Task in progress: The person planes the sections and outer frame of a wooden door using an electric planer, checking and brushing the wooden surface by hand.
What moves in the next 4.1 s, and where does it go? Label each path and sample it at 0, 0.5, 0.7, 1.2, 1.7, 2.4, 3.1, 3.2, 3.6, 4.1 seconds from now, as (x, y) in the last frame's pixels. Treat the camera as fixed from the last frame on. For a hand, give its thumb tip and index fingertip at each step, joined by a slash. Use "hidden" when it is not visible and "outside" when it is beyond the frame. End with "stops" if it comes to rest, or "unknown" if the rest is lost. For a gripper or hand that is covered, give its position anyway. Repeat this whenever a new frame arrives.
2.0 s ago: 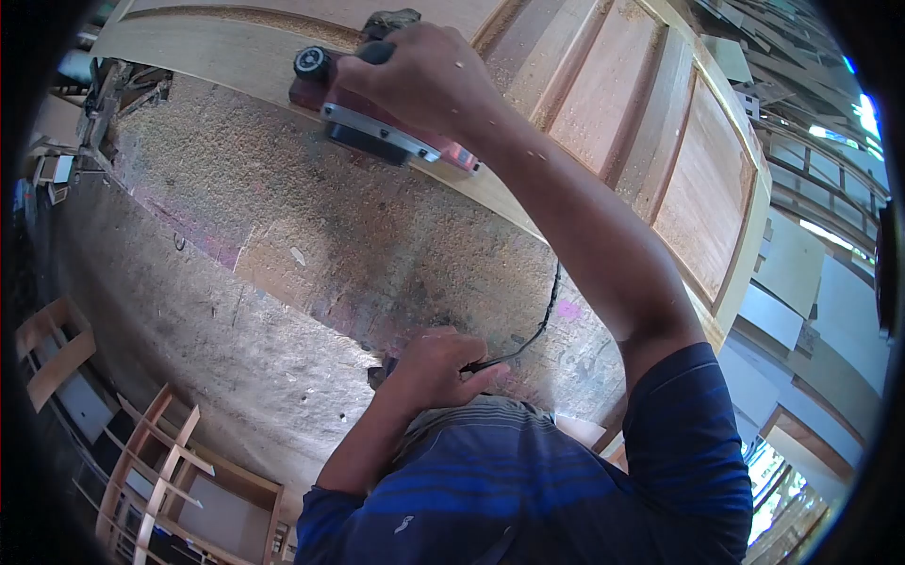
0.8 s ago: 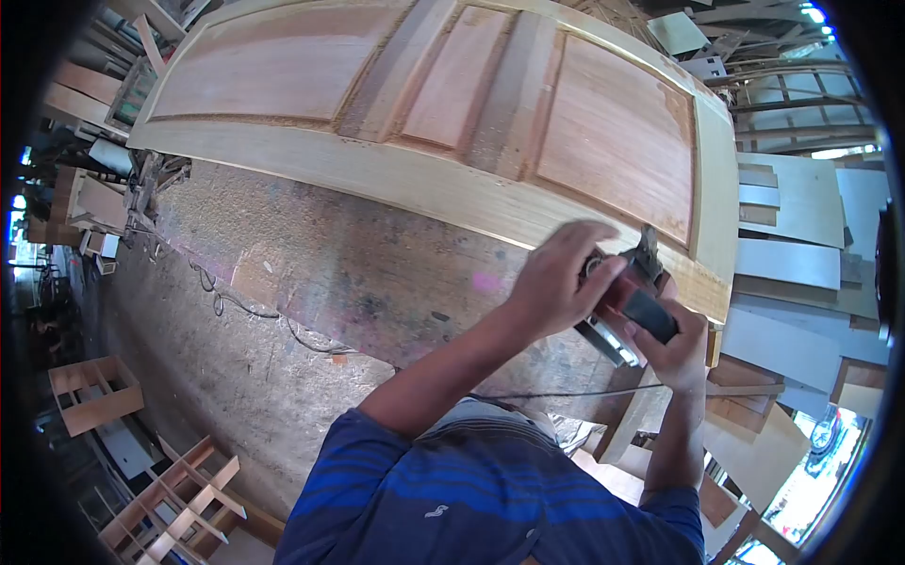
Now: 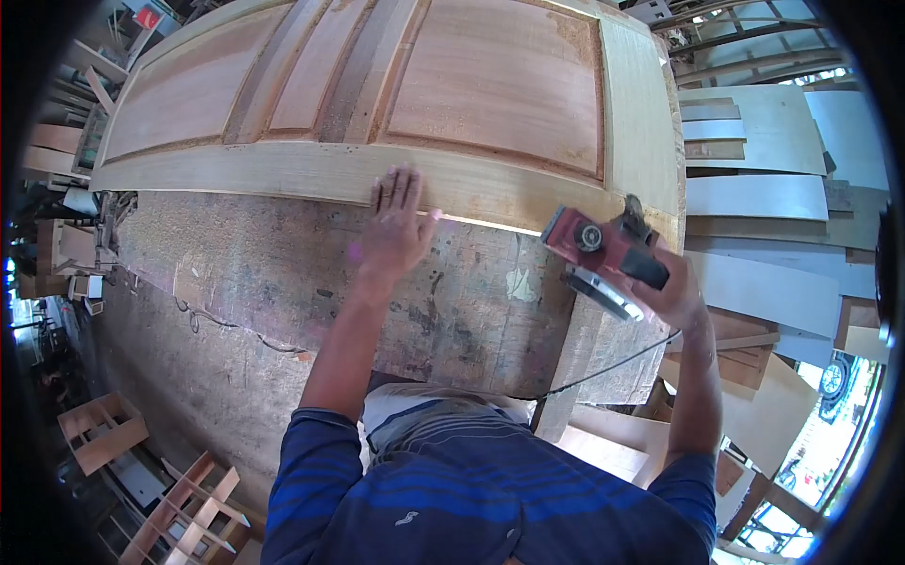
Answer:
red electric planer with black cord: (611, 258) (528, 215) (474, 205) (342, 181) (240, 175) (188, 177) (173, 182) (170, 183) (155, 184) (131, 181)
left hand: (433, 209)/(414, 167) (370, 198)/(342, 165) (348, 188)/(322, 160) (258, 204)/(251, 190) (309, 273)/(307, 270) (343, 250)/(353, 223) (323, 193)/(337, 173) (302, 192)/(316, 171) (260, 217)/(265, 191) (194, 218)/(204, 198)
right hand: (628, 284)/(640, 270) (559, 228)/(564, 211) (506, 214)/(510, 198) (361, 188)/(374, 176) (244, 181)/(263, 167) (187, 174)/(201, 163) (159, 176)/(172, 165) (156, 174)/(168, 163) (148, 176)/(157, 168) (128, 182)/(137, 171)

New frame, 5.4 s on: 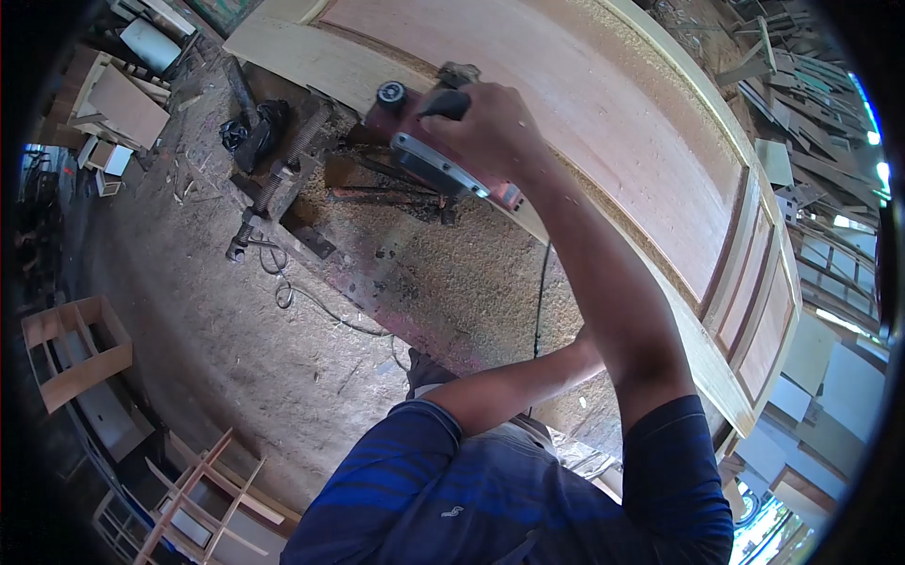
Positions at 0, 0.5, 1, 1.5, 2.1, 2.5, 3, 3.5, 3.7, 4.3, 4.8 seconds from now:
red electric planer with black cord: (427, 136) (508, 138) (721, 416) (722, 433) (727, 432) (719, 443) (710, 464) (732, 457) (747, 450) (750, 436) (763, 421)
left hand: (620, 316)/(637, 314) (578, 400)/(586, 378) (589, 233)/(571, 181) (699, 382)/(708, 345) (701, 362)/(705, 337) (705, 386)/(723, 356) (719, 411)/(740, 385) (721, 411)/(742, 388) (720, 411)/(742, 387) stops
right hand: (429, 123)/(441, 125) (523, 147)/(533, 147) (733, 430)/(723, 438) (724, 444)/(719, 444) (729, 442)/(724, 441) (724, 453)/(717, 454) (711, 473)/(704, 474) (733, 465)/(726, 465) (751, 453)/(742, 453) (763, 433)/(754, 438) (776, 417)/(769, 417)

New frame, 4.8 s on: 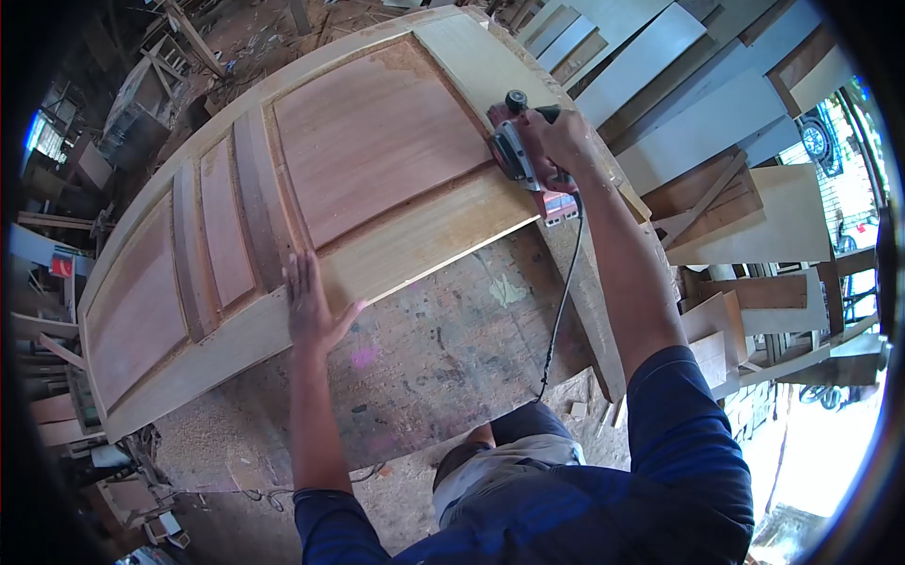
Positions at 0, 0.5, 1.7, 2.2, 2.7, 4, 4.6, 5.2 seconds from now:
red electric planer with black cord: (532, 150) (506, 103) (428, 29) (520, 50) (620, 181) (479, 47) (451, 19) (493, 11)
left hand: (364, 300)/(314, 251) (464, 211)/(401, 172) (453, 206)/(402, 168) stops
right hand: (530, 113)/(540, 128) (500, 66)/(513, 82) outside/(432, 5) (531, 28)/(544, 52) (631, 157)/(635, 165) (468, 13)/(485, 32) outside outside/(515, 13)

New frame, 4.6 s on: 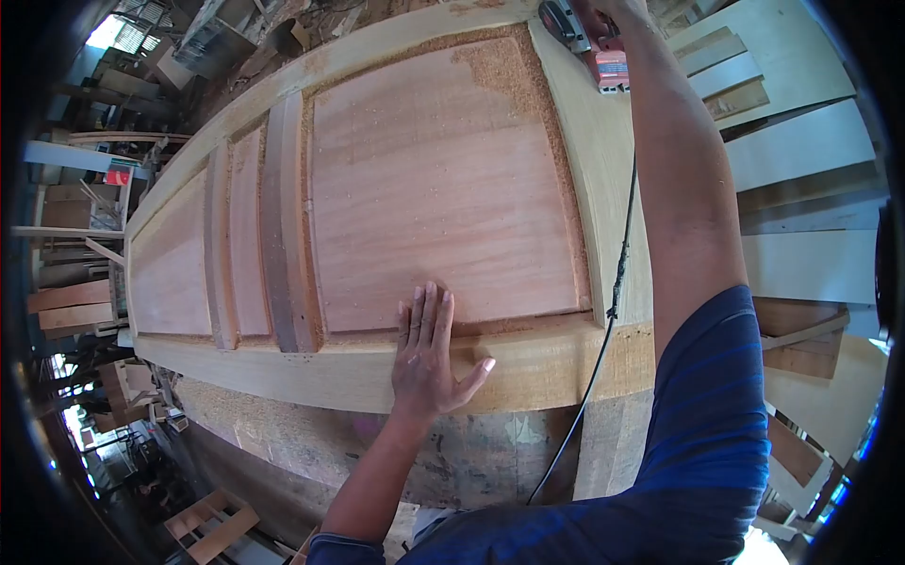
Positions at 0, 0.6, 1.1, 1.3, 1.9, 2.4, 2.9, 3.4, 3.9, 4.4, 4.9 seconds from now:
red electric planer with black cord: (588, 25) (670, 65) (702, 453) (695, 452) (707, 351) (701, 254) (693, 198) (680, 136) (648, 73) (631, 38) (597, 16)
left hand: (487, 358)/(443, 293) (485, 359)/(442, 298) (517, 353)/(475, 297) (611, 394)/(612, 332) (603, 390)/(609, 331) (599, 377)/(590, 324) (580, 358)/(552, 314) (595, 343)/(539, 304) (625, 305)/(557, 276) unknown
right hand: outside (699, 42)/(703, 80) (733, 453)/(726, 452) (729, 453)/(723, 446) (737, 331)/(733, 324) (722, 201)/(719, 236) (707, 147)/(701, 154) (680, 81)/(683, 96) (642, 19)/(651, 33) outside/(623, 7) outside

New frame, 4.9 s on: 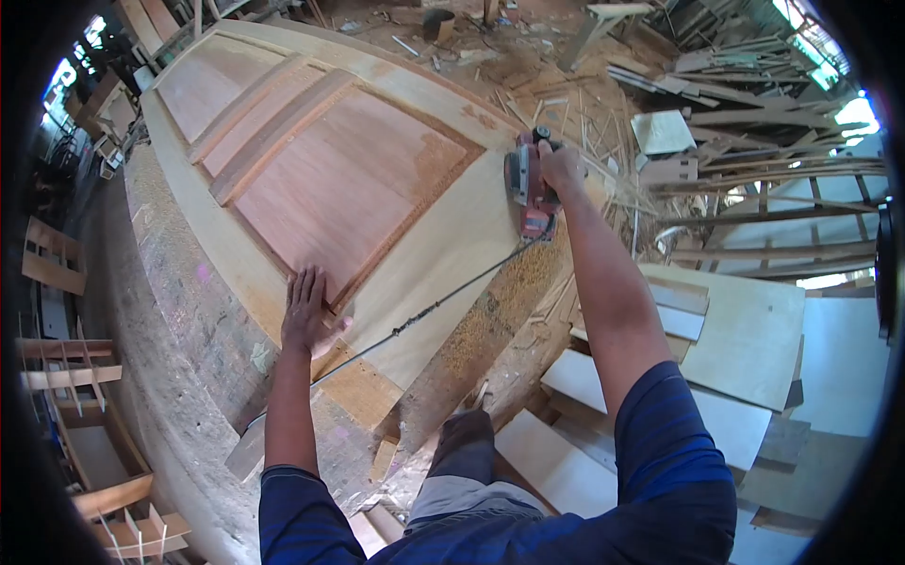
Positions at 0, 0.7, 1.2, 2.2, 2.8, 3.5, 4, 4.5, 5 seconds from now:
red electric planer with black cord: (533, 179) (629, 180) (623, 176) (579, 168) (548, 152) (492, 113) (454, 95) (426, 85) (404, 73)
left hand: (347, 320)/(319, 270) (357, 413)/(348, 403) (210, 309)/(228, 320) (381, 207)/(362, 212) (386, 198)/(365, 207) (387, 194)/(365, 207) (385, 194)/(366, 208) (393, 198)/(371, 199) (389, 198)/(371, 196)
right hand: (540, 139)/(548, 160) (653, 151)/(650, 170) (640, 166)/(643, 173) (600, 175)/(601, 171) (569, 157)/(570, 152) (505, 116)/(511, 117) (453, 88)/(464, 96) (419, 72)/(428, 79) (392, 58)/(400, 66)

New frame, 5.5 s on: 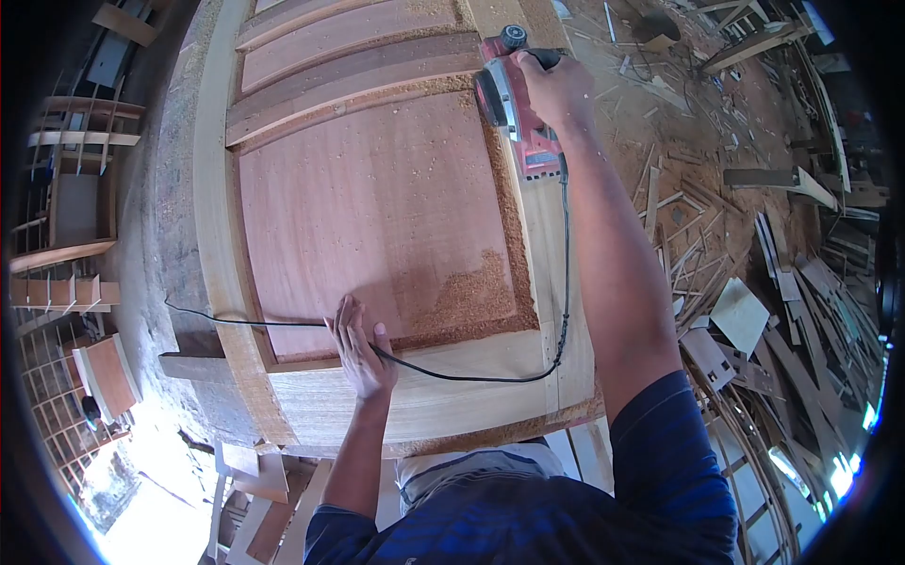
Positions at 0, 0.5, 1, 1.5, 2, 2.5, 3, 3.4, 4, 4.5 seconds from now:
red electric planer with black cord: (522, 96) (512, 44) outside (514, 28) (556, 127) (588, 253) (593, 350) (601, 428) (595, 467) (596, 431)
left hand: (378, 323)/(362, 304) (377, 323)/(361, 304) (378, 324)/(357, 300) (355, 342)/(336, 310) (339, 349)/(322, 312) (320, 356)/(307, 316) (337, 357)/(317, 311) (401, 349)/(371, 314) (402, 341)/(375, 313) (402, 338)/(375, 311)
right hand: (523, 57)/(526, 68) (506, 5)/(519, 25) outside outside (560, 80)/(561, 110) (598, 219)/(594, 248) (605, 343)/(609, 336) (607, 433)/(611, 421) (597, 482)/(604, 471) (602, 443)/(609, 432)

